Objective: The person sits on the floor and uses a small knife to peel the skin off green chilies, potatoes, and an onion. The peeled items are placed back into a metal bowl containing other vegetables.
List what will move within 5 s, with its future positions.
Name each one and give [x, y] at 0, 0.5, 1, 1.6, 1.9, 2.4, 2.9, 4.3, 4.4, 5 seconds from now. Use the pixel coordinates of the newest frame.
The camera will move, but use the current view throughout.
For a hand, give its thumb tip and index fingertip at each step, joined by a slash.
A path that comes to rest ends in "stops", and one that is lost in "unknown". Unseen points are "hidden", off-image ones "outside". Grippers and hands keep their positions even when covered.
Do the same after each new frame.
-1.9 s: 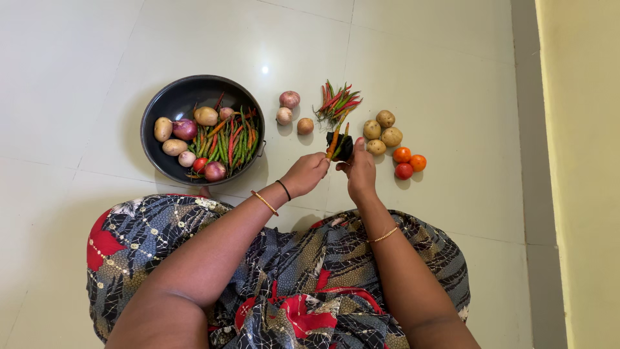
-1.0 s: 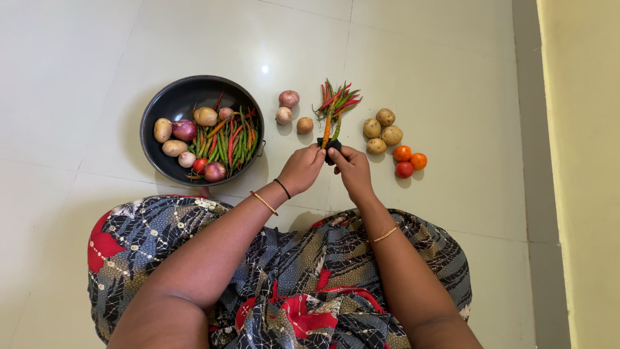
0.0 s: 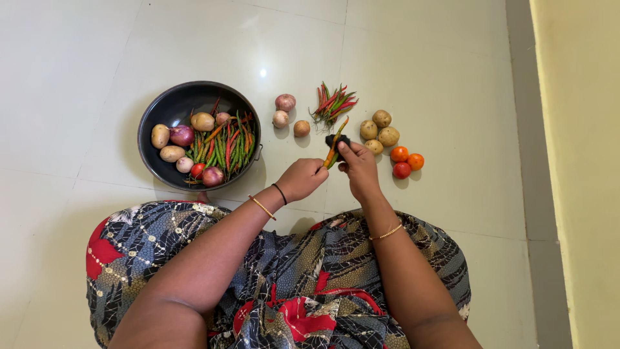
small black cloth: [338, 145] [338, 145] [339, 146] [340, 146] [324, 153] [330, 151] [344, 145] [327, 154] [326, 155] [349, 142]
left hand: [325, 169]/[318, 176] [321, 161]/[324, 166] [317, 155]/[320, 151] [314, 158]/[317, 153] [310, 153]/[312, 148] [318, 157]/[319, 153] [322, 161]/[322, 158] [318, 154]/[317, 151] [316, 154]/[315, 150] [325, 164]/[324, 161]
right hand: [342, 143]/[333, 147] [339, 145]/[333, 149] [337, 146]/[333, 145] [344, 143]/[335, 151] [322, 157]/[322, 164] [331, 150]/[325, 153] [348, 142]/[341, 146] [330, 151]/[324, 160] [327, 152]/[322, 162] [354, 140]/[346, 144]

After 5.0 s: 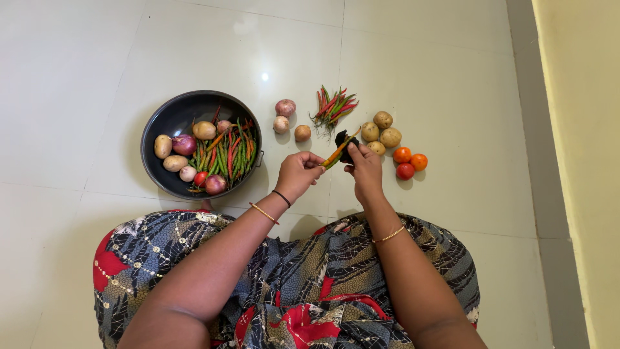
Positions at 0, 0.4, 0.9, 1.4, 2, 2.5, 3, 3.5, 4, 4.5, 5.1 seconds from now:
small black cloth: [347, 146] [330, 155] [331, 156] [344, 147] [330, 149] [331, 151] [332, 151] [340, 146] [325, 149] [342, 142] [320, 152]
orange and green chili pair: [338, 152] [330, 142] [333, 142] [340, 155] [329, 147] [328, 150] [329, 146] [333, 146] [321, 140] [335, 157] [320, 145]
left hand: [323, 169]/[323, 166] [318, 160]/[317, 157] [319, 162]/[320, 159] [323, 170]/[326, 166] [316, 163]/[319, 166] [319, 166]/[321, 170] [321, 160]/[324, 166] [326, 169]/[328, 171] [319, 163]/[319, 167] [327, 176]/[331, 182] [308, 165]/[306, 170]
right hand: [352, 144]/[343, 148] [334, 154]/[326, 162] [334, 153]/[326, 157] [353, 145]/[346, 151] [334, 150]/[328, 155] [330, 154]/[325, 154] [328, 155]/[322, 155] [334, 150]/[330, 149] [325, 156]/[321, 162] [340, 145]/[331, 146] [324, 161]/[317, 163]

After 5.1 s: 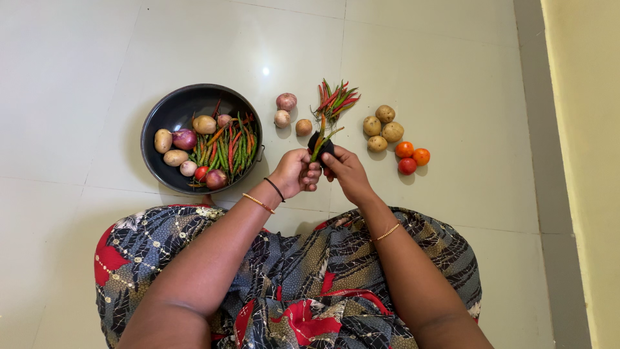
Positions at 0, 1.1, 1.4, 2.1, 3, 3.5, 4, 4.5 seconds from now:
small black cloth: [321, 146] [339, 146] [330, 145] [327, 146] [345, 144] [325, 158] [310, 168] [311, 174]
orange and green chili pair: [321, 140] [338, 144] [333, 139] [330, 135] [336, 150] [323, 132] [329, 100] hidden
left hand: [309, 160]/[307, 165] [324, 159]/[328, 168] [321, 156]/[323, 165] [321, 160]/[321, 168] [325, 168]/[329, 175] [312, 152]/[315, 159] [316, 109]/[312, 113] [345, 96]/[342, 95]
right hand: [325, 155]/[318, 157] [333, 146]/[332, 148] [334, 146]/[326, 156] [329, 149]/[322, 158] [350, 138]/[340, 145] [324, 156]/[326, 165] [313, 171]/[318, 174] [313, 176]/[319, 180]

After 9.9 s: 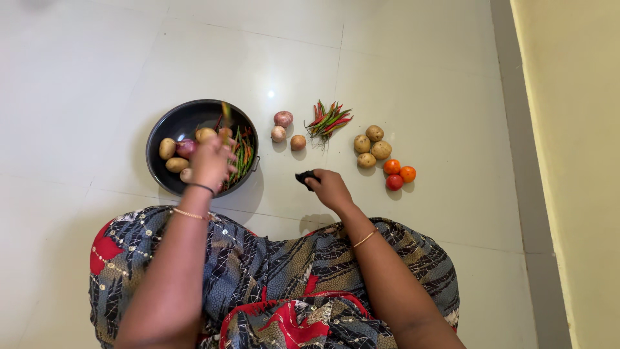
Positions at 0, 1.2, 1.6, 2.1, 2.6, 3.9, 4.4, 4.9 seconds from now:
small black cloth: [306, 178] [320, 165] [317, 170] [319, 169] [321, 168] [314, 166] [331, 157] [323, 163]
small bunch of green and reddish chilies: [226, 121] [312, 157] [314, 154] [317, 154] [321, 155] [316, 153] [324, 166] [320, 159]
left hand: [225, 146]/[233, 143] [312, 177]/[313, 184] [311, 176]/[310, 184] [308, 175]/[311, 179] [308, 177]/[308, 181] [308, 174]/[308, 184] [315, 183]/[316, 188] [312, 180]/[315, 184]
right hand: [307, 180]/[312, 183] [317, 162]/[311, 168] [312, 167]/[307, 172] [313, 167]/[310, 173] [317, 165]/[314, 170] [312, 169]/[313, 176] [331, 155]/[324, 164] [322, 161]/[320, 174]

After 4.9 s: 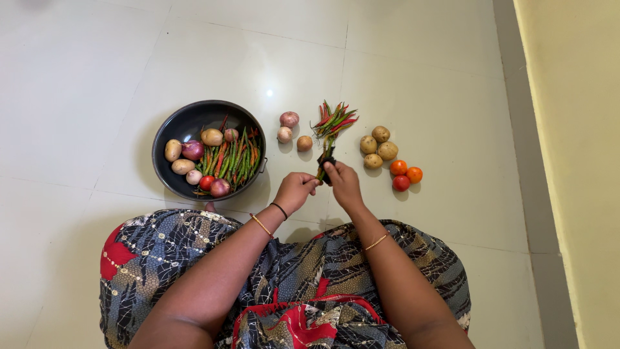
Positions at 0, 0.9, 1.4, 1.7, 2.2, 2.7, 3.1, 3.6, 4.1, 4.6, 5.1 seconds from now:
small black cloth: [327, 165] [340, 158] [325, 166] [316, 170] [334, 156] [321, 166] [320, 167] [323, 165] [322, 165] [331, 159] [322, 163]
right hand: [326, 162]/[324, 175] [344, 153]/[333, 158] [325, 164]/[318, 170] [317, 170]/[313, 174] [336, 157]/[326, 160] [323, 165]/[317, 170] [321, 166]/[316, 173] [325, 165]/[319, 174] [324, 165]/[319, 176] [341, 155]/[329, 161] [323, 166]/[318, 173]

